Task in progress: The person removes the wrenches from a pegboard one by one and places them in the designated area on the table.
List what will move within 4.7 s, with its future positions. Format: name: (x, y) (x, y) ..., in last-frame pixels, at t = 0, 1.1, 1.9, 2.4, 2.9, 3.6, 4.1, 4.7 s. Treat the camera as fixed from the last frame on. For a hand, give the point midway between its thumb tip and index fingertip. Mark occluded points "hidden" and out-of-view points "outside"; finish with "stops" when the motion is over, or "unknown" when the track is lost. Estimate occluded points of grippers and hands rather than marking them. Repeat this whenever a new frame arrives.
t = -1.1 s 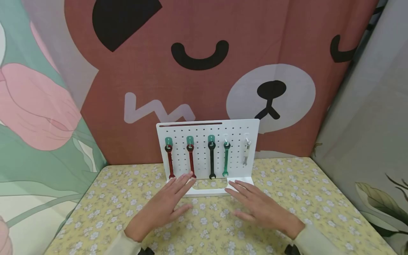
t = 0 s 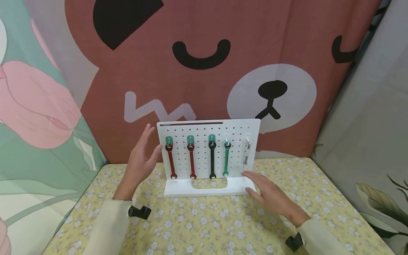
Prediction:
small silver wrench: (247, 152) (247, 152) (247, 152) (248, 155) (249, 158) (251, 159) (253, 155) (268, 164)
left hand: (159, 138) (161, 124) stops
right hand: (245, 182) (251, 163) (248, 160) (248, 163) (250, 161) (253, 159) (255, 156) (270, 163)

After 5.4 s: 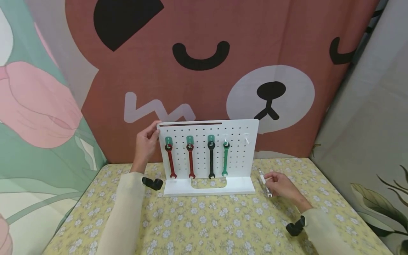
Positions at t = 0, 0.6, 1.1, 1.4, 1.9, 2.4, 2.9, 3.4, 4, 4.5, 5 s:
right hand: (267, 181) (265, 184) (265, 184) (264, 185) (265, 186) (257, 174) (238, 166) (230, 162) (225, 164) (227, 168) (229, 163)

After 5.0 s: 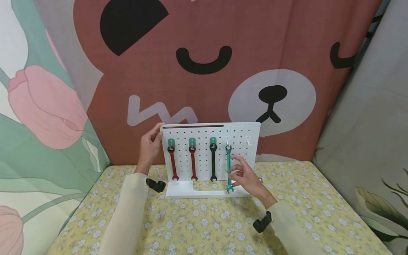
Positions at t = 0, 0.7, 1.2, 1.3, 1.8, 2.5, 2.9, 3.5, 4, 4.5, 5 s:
green wrench: (229, 169) (231, 170) (232, 168) (233, 168) (244, 172) (267, 184) (273, 188) stops
right hand: (231, 165) (232, 165) (233, 163) (234, 162) (245, 166) (268, 179) (274, 183) (274, 185) stops

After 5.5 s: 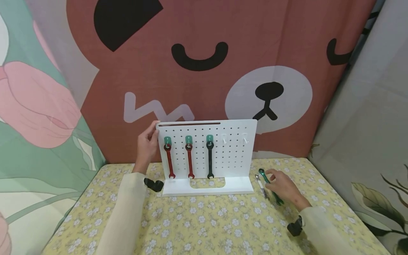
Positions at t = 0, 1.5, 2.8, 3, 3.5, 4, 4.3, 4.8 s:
black wrench: (210, 159) (210, 159) (210, 165) (211, 165) (212, 165) (214, 166) (221, 171) (238, 179)
right hand: (267, 179) (212, 161) (211, 164) (212, 164) (213, 163) (215, 164) (221, 168) (239, 176)

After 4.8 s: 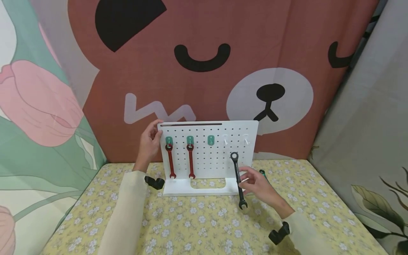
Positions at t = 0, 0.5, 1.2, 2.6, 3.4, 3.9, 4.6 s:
black wrench: (238, 180) (258, 189) (279, 186) (282, 190) stops
right hand: (240, 177) (259, 183) (279, 180) (282, 185) (281, 182) (257, 176) (218, 176)

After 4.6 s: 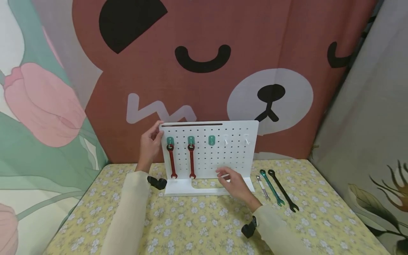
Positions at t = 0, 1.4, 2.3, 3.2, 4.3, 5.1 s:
red wrench: (192, 161) (191, 164) (193, 169) (193, 170) (211, 180) (254, 192)
right hand: (219, 175) (191, 170) (196, 174) (195, 174) (214, 184) (258, 196)

